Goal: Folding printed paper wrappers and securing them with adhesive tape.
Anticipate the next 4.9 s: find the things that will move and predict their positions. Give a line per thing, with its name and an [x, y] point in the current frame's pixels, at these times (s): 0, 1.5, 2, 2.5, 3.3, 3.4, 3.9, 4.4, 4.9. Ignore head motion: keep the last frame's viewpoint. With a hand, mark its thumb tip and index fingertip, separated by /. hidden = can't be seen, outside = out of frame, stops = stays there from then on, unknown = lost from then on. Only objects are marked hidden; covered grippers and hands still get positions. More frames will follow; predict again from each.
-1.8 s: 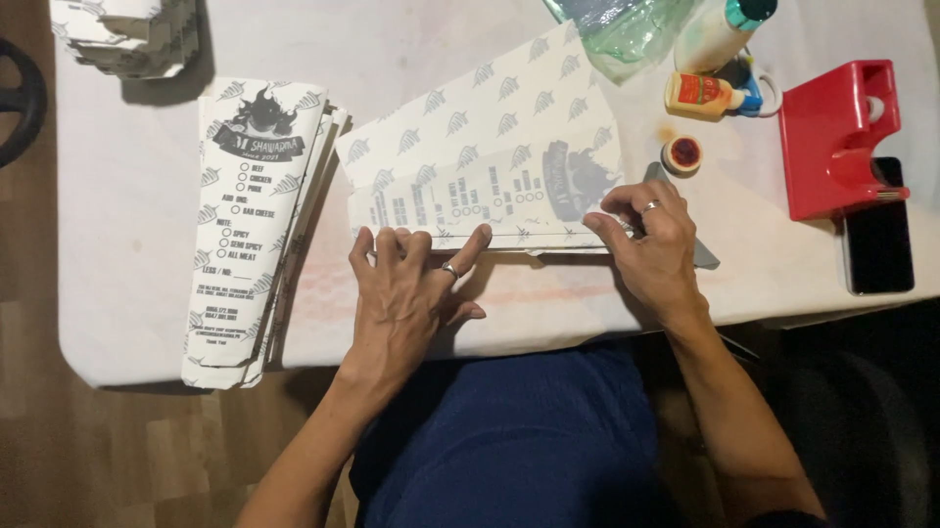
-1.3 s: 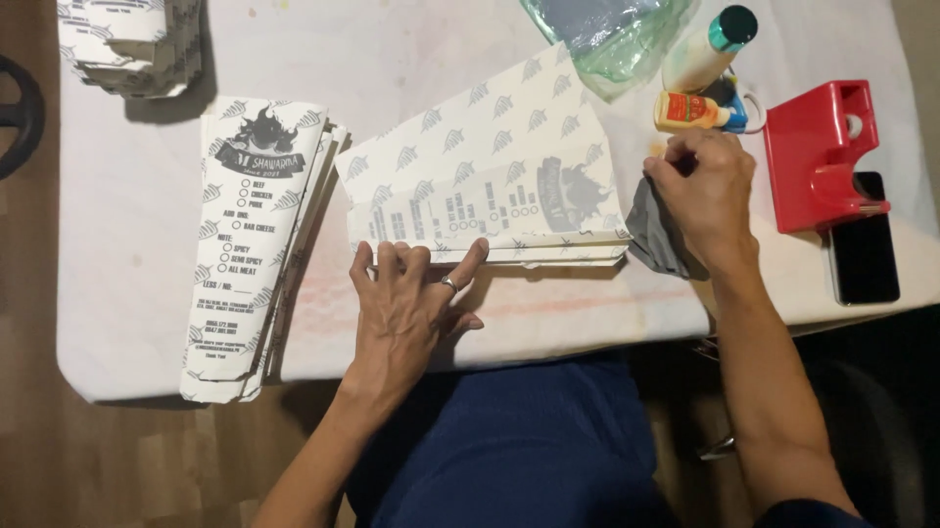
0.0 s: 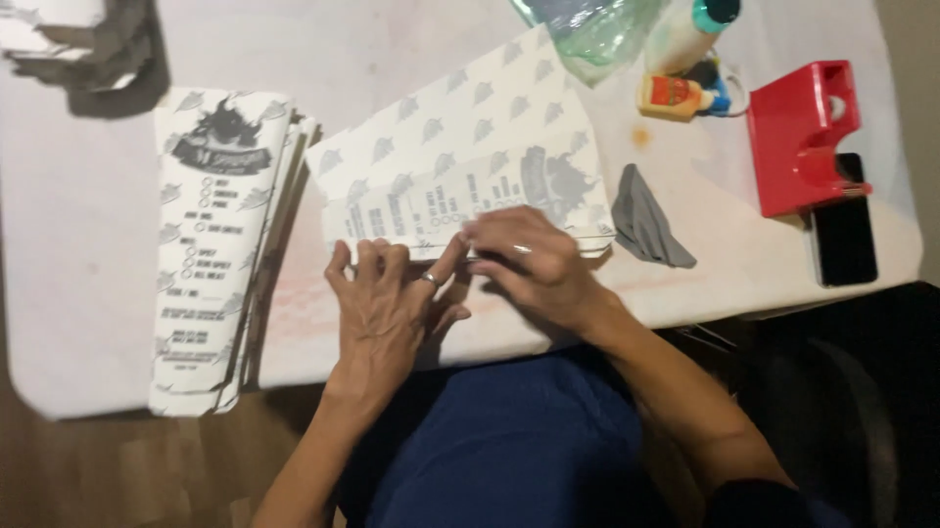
small round cream cap with red center: hidden [308, 227] [318, 253] [322, 283] stops
printed shawarma paper wrapper: [470, 169] [456, 171] [458, 165] [459, 161] [451, 153] [452, 154] [434, 174] [465, 196] [466, 195]
left hand: [457, 306]/[462, 240] [325, 238]/[299, 214] [319, 262]/[304, 238] [423, 289]/[412, 265] [470, 269]/[443, 225] [470, 268]/[443, 226] [469, 273]/[443, 226] [464, 273]/[441, 235] [395, 229]/[402, 220]
right hand: [463, 262]/[470, 248] [485, 254]/[487, 247] [485, 251]/[486, 240] [486, 238]/[491, 238] [431, 65]/[434, 56] [426, 68]/[431, 66] [441, 146]/[439, 120] [464, 231]/[452, 214] [448, 228]/[459, 228]

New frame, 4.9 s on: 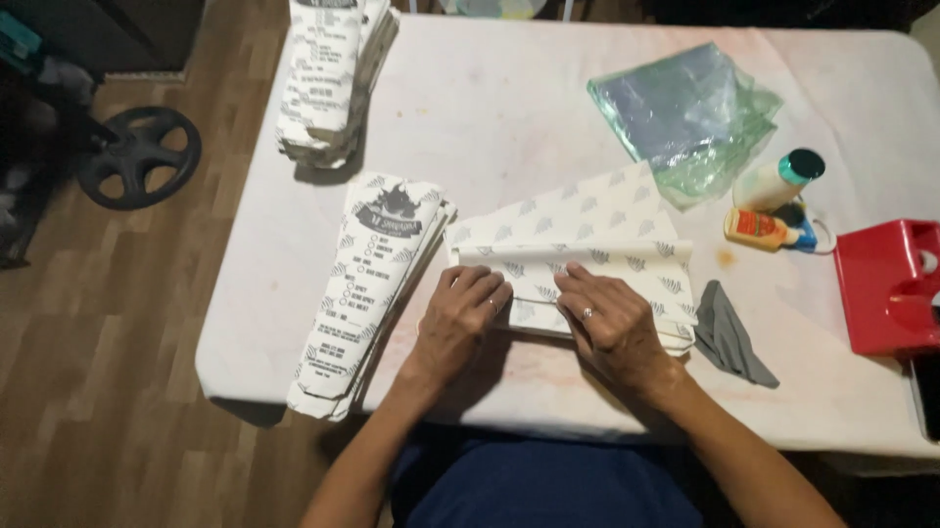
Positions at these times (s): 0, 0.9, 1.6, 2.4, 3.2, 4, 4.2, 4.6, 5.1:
small round cream cap with red center: [436, 329] [436, 329] [436, 329] [436, 329] [436, 329] [452, 295] [456, 286] [465, 267] [664, 261]
printed shawarma paper wrapper: [570, 279] [580, 276] [581, 276] [583, 287] [578, 293] [585, 300] [554, 290] [569, 294] [575, 295]
left hand: [504, 296]/[511, 290] [495, 282]/[502, 284] [507, 287]/[516, 285] [515, 308]/[517, 306] [534, 316]/[555, 301] [558, 349]/[549, 339] [582, 359]/[559, 351] [572, 346]/[579, 331] [570, 343]/[582, 310]
right hand: [552, 302]/[560, 304] [560, 310]/[562, 308] [628, 305]/[625, 303] [657, 327]/[656, 329] [655, 331]/[639, 322] [441, 343]/[426, 339] [529, 285]/[510, 267] [463, 266]/[455, 263] [665, 271]/[658, 255]

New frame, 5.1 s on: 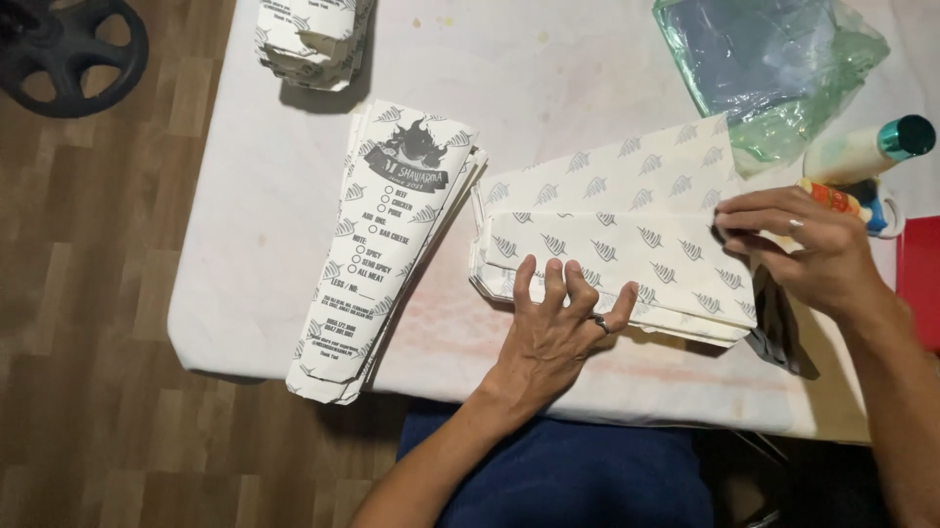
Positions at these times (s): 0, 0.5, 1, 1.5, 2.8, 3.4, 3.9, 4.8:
small round cream cap with red center: [730, 235] [743, 217] [754, 202] hidden [792, 236] stops
printed shawarma paper wrapper: [620, 267] [628, 258] [617, 261] [610, 261] [581, 194] [396, 229] [394, 244] [394, 244]
printed shawarma paper wrapper: [624, 179] [624, 179] [624, 179] [624, 179] [624, 179] [615, 222] [610, 219] [610, 214]
left hand: [601, 317]/[627, 286] [574, 320]/[622, 298] [606, 326]/[628, 287] [607, 320]/[625, 284] [508, 197]/[503, 187] [402, 289]/[344, 242] [459, 271]/[414, 231] [544, 282]/[545, 283]
right hand: [724, 244]/[723, 227] [530, 231]/[519, 215] [748, 213]/[746, 187] [613, 228]/[608, 219] [783, 237]/[798, 218] [648, 313]/[647, 302] [643, 309]/[643, 297] [613, 312]/[614, 293]

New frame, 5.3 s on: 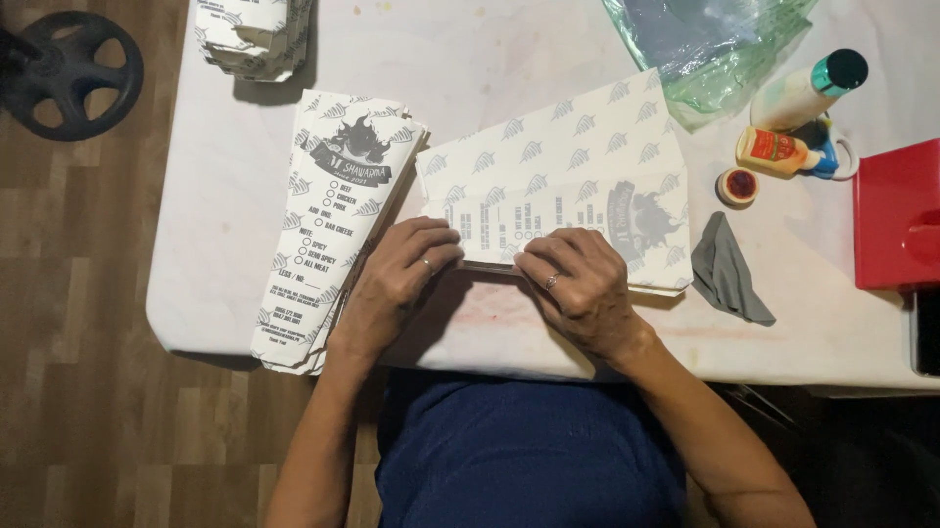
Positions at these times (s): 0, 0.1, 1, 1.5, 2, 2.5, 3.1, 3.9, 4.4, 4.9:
small round cream cap with red center: [736, 186] [736, 186] [736, 186] [736, 186] [736, 186] [736, 186] [736, 186] [736, 186] [705, 210] [669, 237]
left hand: [459, 258]/[460, 255] [455, 257]/[450, 253] [456, 236]/[441, 247] [485, 262]/[480, 249] [496, 287]/[506, 248] [523, 305]/[529, 251] [538, 324]/[547, 254] stops
right hand: [518, 265]/[521, 266] [515, 265]/[521, 265] [523, 249]/[522, 239] [526, 245]/[536, 239] [554, 250]/[558, 247] [574, 254]/[589, 253] [595, 251]/[623, 252] [724, 215]/[743, 219] [564, 281]/[572, 270] [594, 286]/[600, 273]

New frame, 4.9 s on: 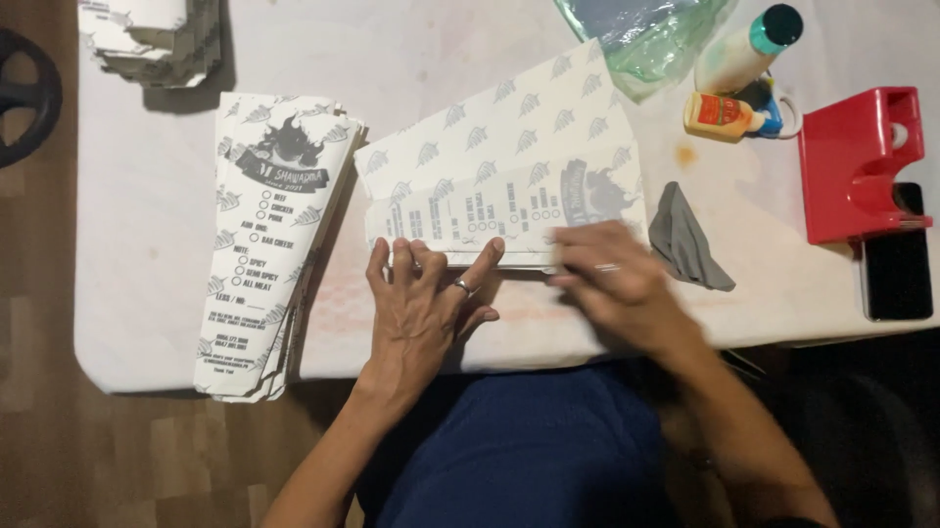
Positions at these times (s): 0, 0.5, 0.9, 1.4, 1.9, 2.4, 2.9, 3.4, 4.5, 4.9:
small round cream cap with red center: [622, 217] [582, 254] [528, 251] [446, 243] hidden hidden hidden [362, 281] stops
printed shawarma paper wrapper: [511, 166] [508, 170] [503, 171] [503, 173] [504, 176] [497, 170] [500, 172] [495, 147] [499, 191] [501, 193]
left hand: [499, 313]/[496, 245] [500, 314]/[498, 245] [501, 307]/[447, 226] [472, 283]/[445, 231] [427, 246]/[406, 227] [403, 244]/[381, 224] [383, 290]/[374, 265] [472, 288]/[467, 259] [497, 270]/[469, 221] [475, 253]/[461, 229]
right hand: [549, 276]/[554, 261] [565, 268]/[576, 259] [517, 271]/[518, 240] [456, 282]/[458, 221] [511, 261]/[509, 252] [507, 260]/[508, 252] [507, 247]/[511, 245] [493, 223]/[501, 223] [486, 219]/[499, 214] [482, 222]/[492, 225]

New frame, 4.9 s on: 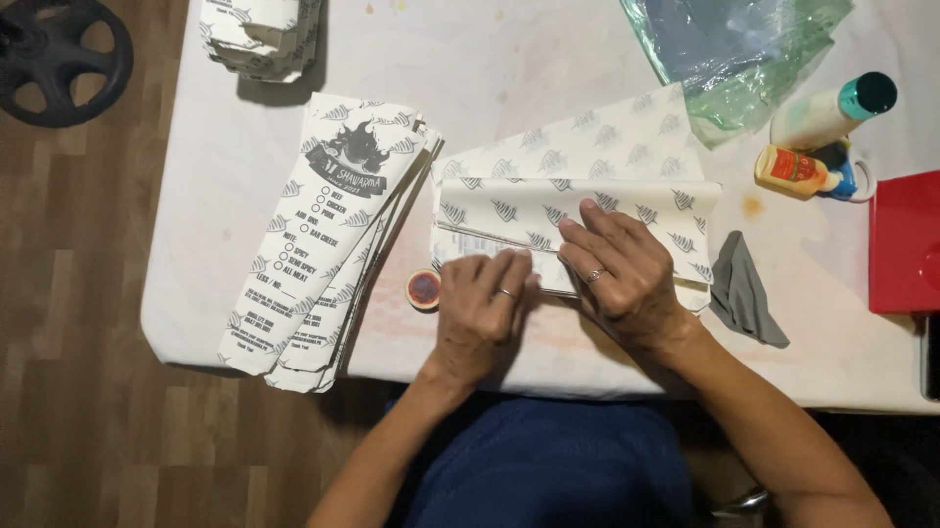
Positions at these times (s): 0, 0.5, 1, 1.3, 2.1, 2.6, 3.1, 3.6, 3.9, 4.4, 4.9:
printed shawarma paper wrapper: [577, 223] [577, 222] [585, 223] [584, 221] [582, 230] [583, 235] [584, 240] [566, 230] [576, 229] [564, 207] [565, 211]
left hand: [541, 277]/[531, 252] [499, 240]/[502, 237] [496, 237]/[507, 235] [506, 239]/[518, 232] [537, 245]/[530, 252] [577, 285]/[577, 241] [591, 307]/[598, 255] [585, 308]/[587, 270] [587, 309]/[585, 276] [587, 305]/[591, 249] [589, 312]/[595, 251]
right hand: [556, 249]/[562, 252] [575, 256]/[579, 259] [657, 271]/[657, 269] [652, 259]/[665, 254] [678, 278]/[687, 282] [669, 299]/[678, 286] [406, 309]/[400, 302] [519, 222]/[511, 201] [420, 202]/[414, 192] [602, 211]/[589, 183] [583, 204]/[570, 190]

